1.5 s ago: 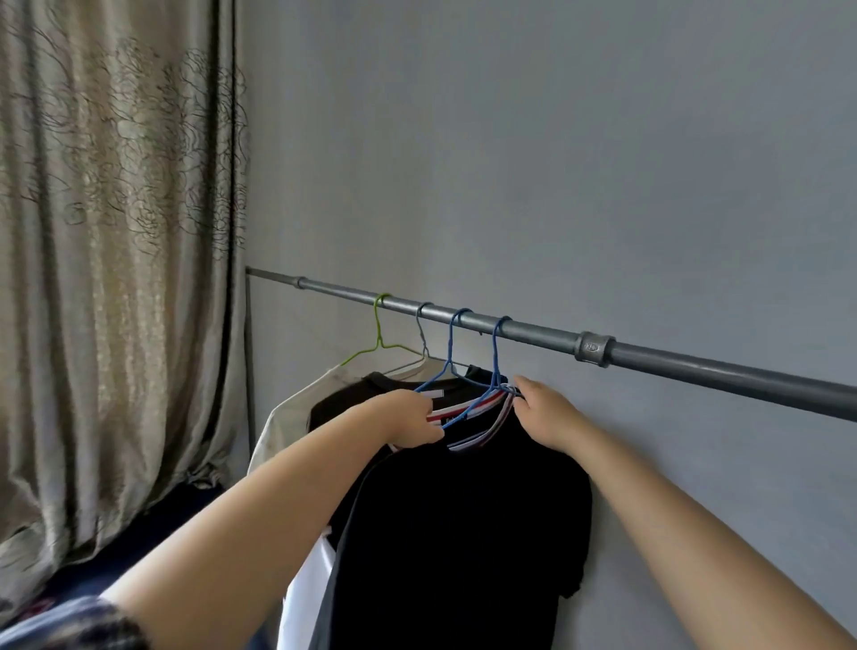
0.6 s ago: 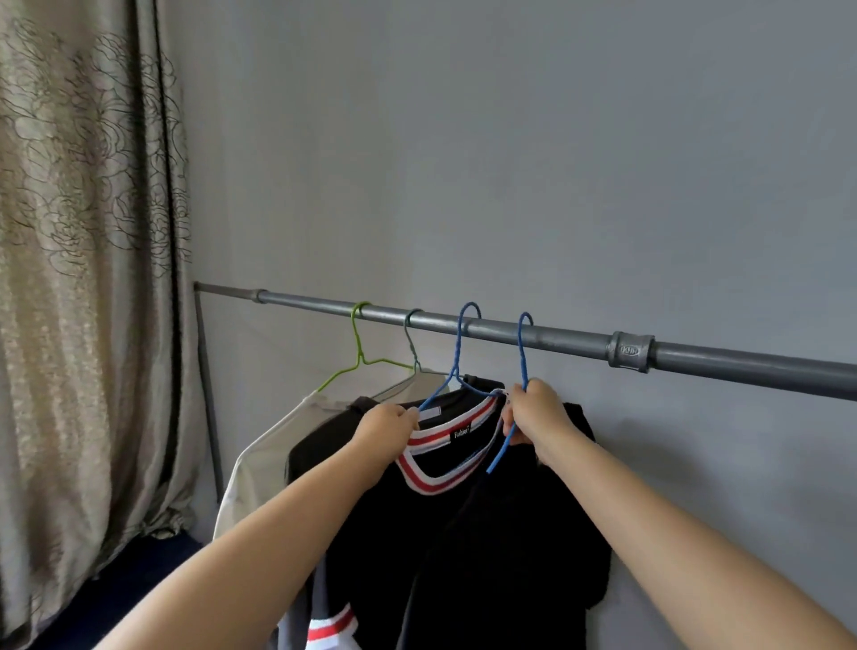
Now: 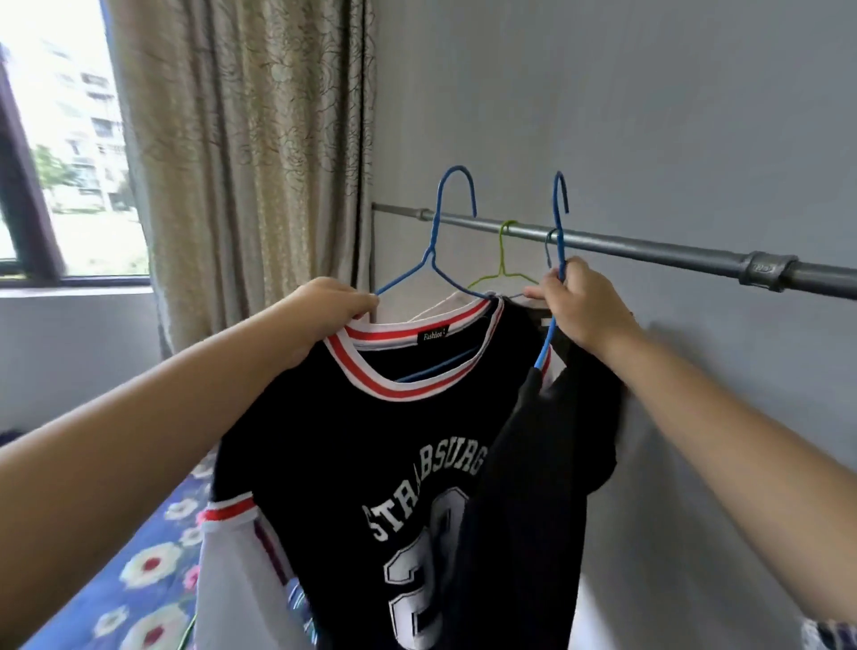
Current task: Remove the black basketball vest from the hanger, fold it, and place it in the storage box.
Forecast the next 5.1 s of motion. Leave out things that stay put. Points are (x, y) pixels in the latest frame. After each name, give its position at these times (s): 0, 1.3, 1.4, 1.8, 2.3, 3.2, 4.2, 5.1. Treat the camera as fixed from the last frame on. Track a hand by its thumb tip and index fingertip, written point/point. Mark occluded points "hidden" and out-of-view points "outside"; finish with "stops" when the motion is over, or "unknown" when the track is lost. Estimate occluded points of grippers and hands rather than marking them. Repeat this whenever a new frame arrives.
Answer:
black number 23 basketball jersey: (388, 496) outside outside outside outside outside outside outside
blue wire hanger: (431, 265) outside outside outside outside outside outside hidden
plain black garment on blue hanger: (522, 509) (206, 544) (207, 512) (205, 552) (206, 537) stops
left hand: (379, 303)/(372, 321) outside outside outside outside outside outside outside
right hand: (546, 267)/(542, 281) outside outside/(3, 366) outside outside (43, 353)/outside outside outside

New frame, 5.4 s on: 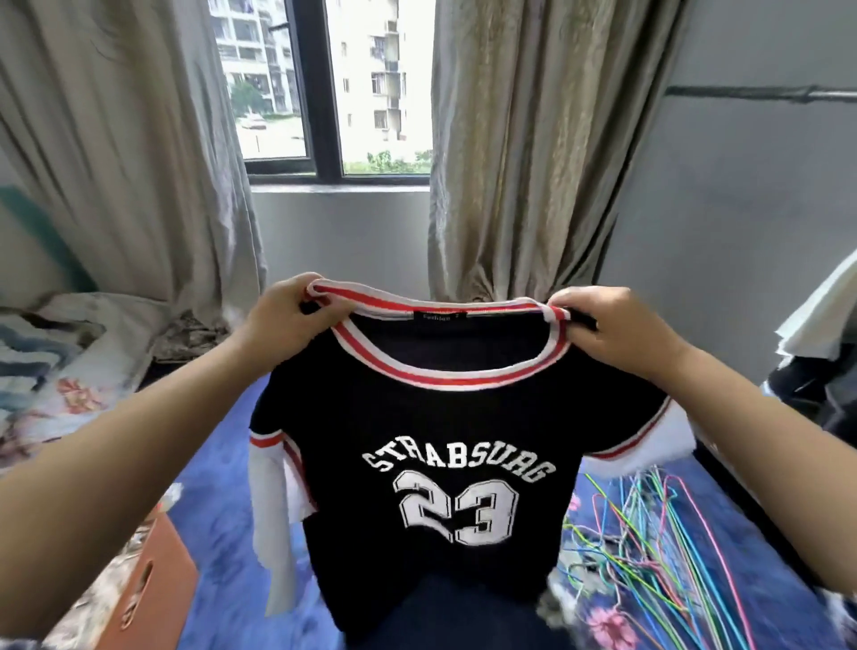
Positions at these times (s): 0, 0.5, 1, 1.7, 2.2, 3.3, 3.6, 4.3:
black number 23 basketball jersey: (442, 469) (414, 509) outside (360, 605) (365, 566) (385, 583) (385, 583) (371, 569)
left hand: (348, 306)/(340, 307) (233, 347)/(241, 360) (102, 643)/(182, 596) (199, 449)/(205, 440) (243, 439)/(253, 437) (296, 497)/(290, 480) (312, 582)/(297, 561) outside
right hand: (553, 316)/(540, 304) (558, 412)/(566, 372) (661, 596)/(678, 599) (447, 411)/(451, 401) (440, 418)/(437, 415) (415, 483)/(421, 466) (442, 548)/(456, 531) outside

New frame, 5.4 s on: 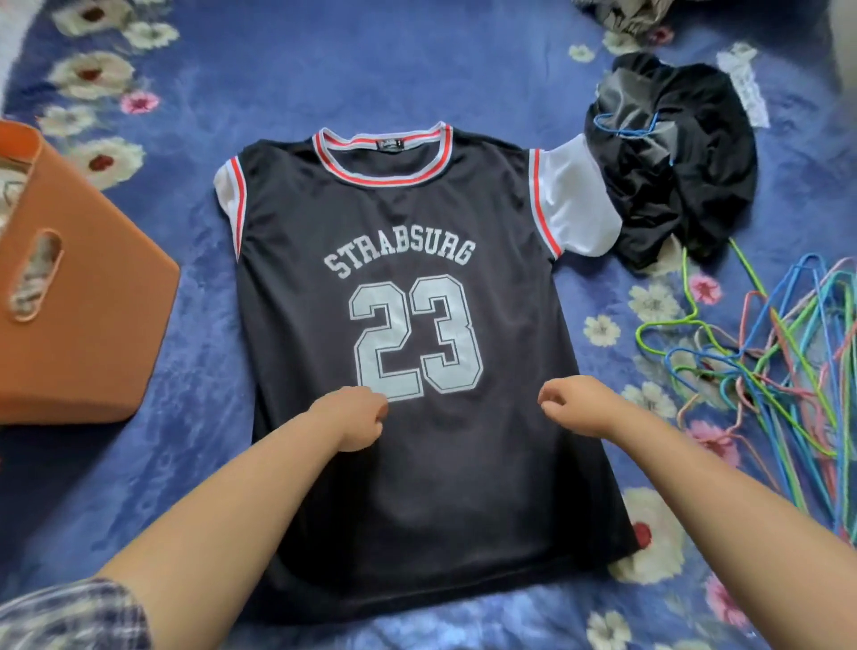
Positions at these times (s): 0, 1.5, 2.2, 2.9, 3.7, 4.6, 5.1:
black number 23 basketball jersey: (422, 362) (422, 362) (413, 270) (402, 275) (397, 287) (417, 293) (423, 297)
left hand: (379, 412)/(382, 407) (432, 205)/(419, 193) (482, 169)/(474, 151) (477, 230)/(459, 195) (258, 264)/(268, 250) (282, 243)/(288, 236) (298, 241)/(309, 265)
right hand: (548, 399)/(541, 406) (511, 253)/(533, 206) (545, 267)/(522, 238) (529, 272)/(532, 252) (330, 300)/(327, 275) (325, 284)/(329, 278) (372, 256)/(378, 259)

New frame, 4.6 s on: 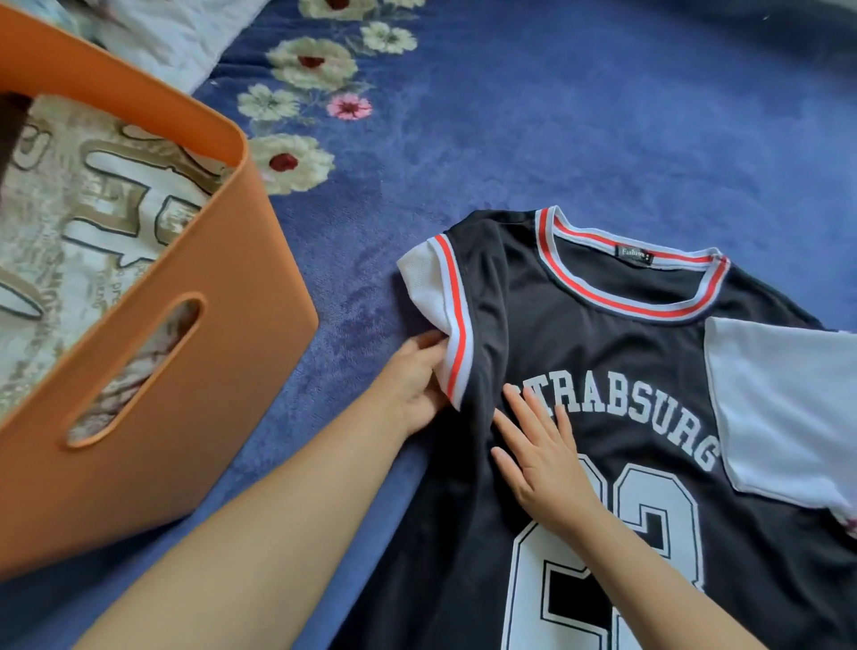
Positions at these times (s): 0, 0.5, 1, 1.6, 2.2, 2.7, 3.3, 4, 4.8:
black number 23 basketball jersey: (596, 462) (605, 472) (595, 483) (586, 457) (575, 446) (584, 471) stops
left hand: (458, 342)/(467, 335) (503, 374)/(498, 406) (416, 433)/(461, 401) (455, 321)/(458, 321) (459, 218)/(464, 214) (440, 330)/(407, 289) (478, 288)/(458, 240) (464, 404)/(449, 360) outside
right hand: (496, 425)/(492, 402) (585, 422)/(571, 406) (598, 388)/(638, 377) (567, 385)/(614, 355) (578, 319)/(595, 272) (531, 364)/(551, 317) (504, 332)/(534, 294) (495, 453)/(507, 407) outside

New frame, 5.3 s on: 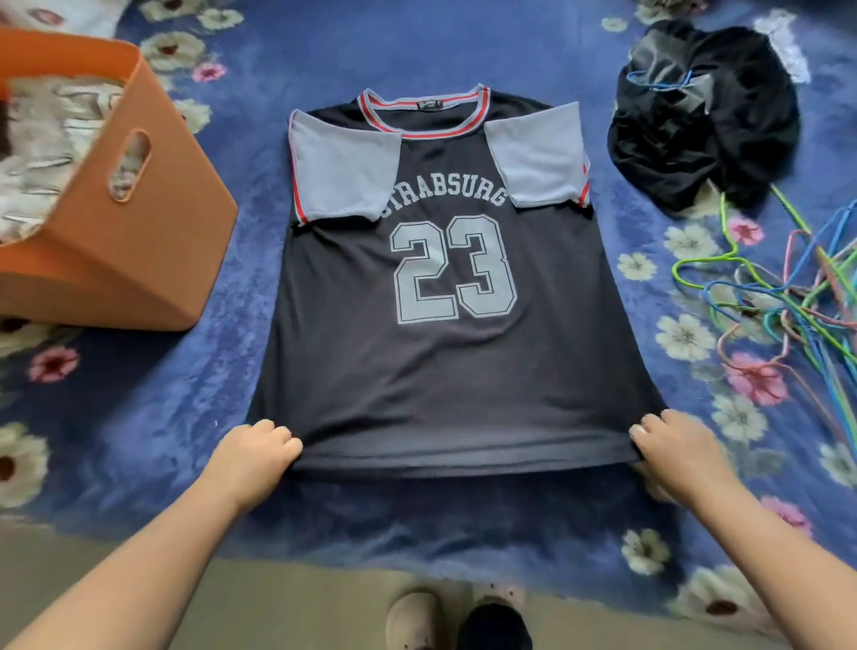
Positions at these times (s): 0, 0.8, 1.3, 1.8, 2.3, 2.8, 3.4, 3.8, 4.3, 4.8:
black number 23 basketball jersey: (449, 288) (446, 299) (441, 320) (443, 338) (446, 281) (446, 262) (445, 254) (428, 262) (426, 254) (430, 242)
left hand: (265, 454)/(278, 459) (245, 518)/(268, 514) (263, 471)/(282, 477) (237, 393)/(250, 390) (266, 158)/(276, 153) (293, 137)/(300, 137) (321, 146)/(312, 139) (464, 255)/(451, 244) (463, 254)/(438, 273) (467, 212)/(479, 203)
right hand: (696, 514)/(666, 475) (653, 501)/(633, 478) (662, 484)/(652, 474) (633, 387)/(631, 380) (645, 176)/(634, 182) (613, 153)/(606, 156) (581, 152)/(592, 160) (561, 235)/(576, 232) (579, 286)/(584, 283) (573, 316)/(574, 305)

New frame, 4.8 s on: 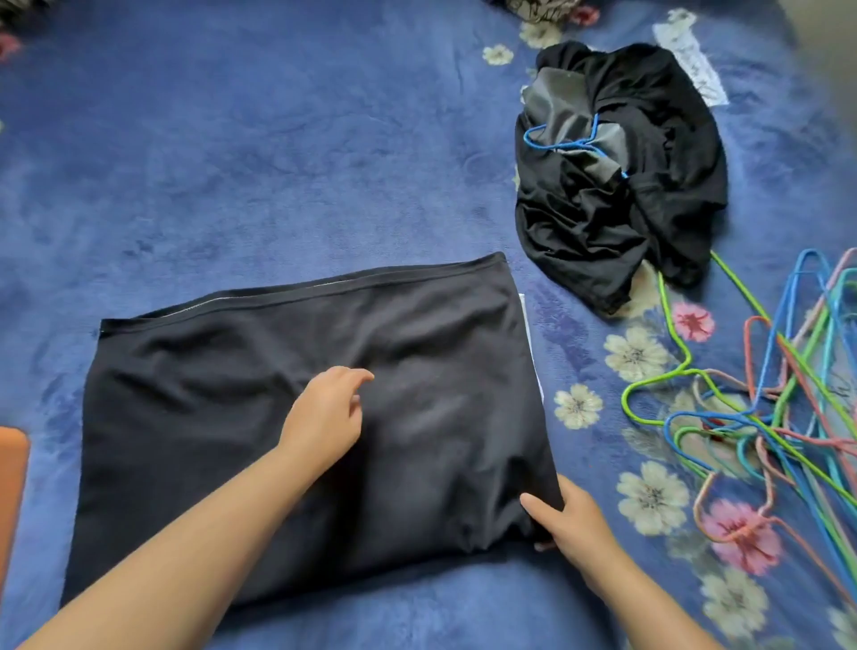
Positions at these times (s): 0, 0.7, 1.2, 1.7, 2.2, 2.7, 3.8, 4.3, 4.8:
black number 23 basketball jersey: (315, 429) (398, 425) (309, 453) (211, 453) (210, 447) (226, 441) (226, 441) (250, 516) (244, 517)
left hand: (352, 389)/(368, 362) (503, 315)/(525, 314) (345, 305)/(374, 303) (114, 361)/(136, 345) (110, 396)/(100, 351) (154, 538)/(133, 487) outside/(93, 597) (117, 570)/(170, 542) (117, 564)/(155, 529)
right hand: (516, 497)/(515, 482) (540, 505)/(528, 504) (431, 528)/(406, 505) (146, 599)/(166, 602) (167, 629)/(129, 575) (354, 623)/(297, 511) outside/(340, 612) (373, 529)/(324, 505) (359, 510)/(301, 493)

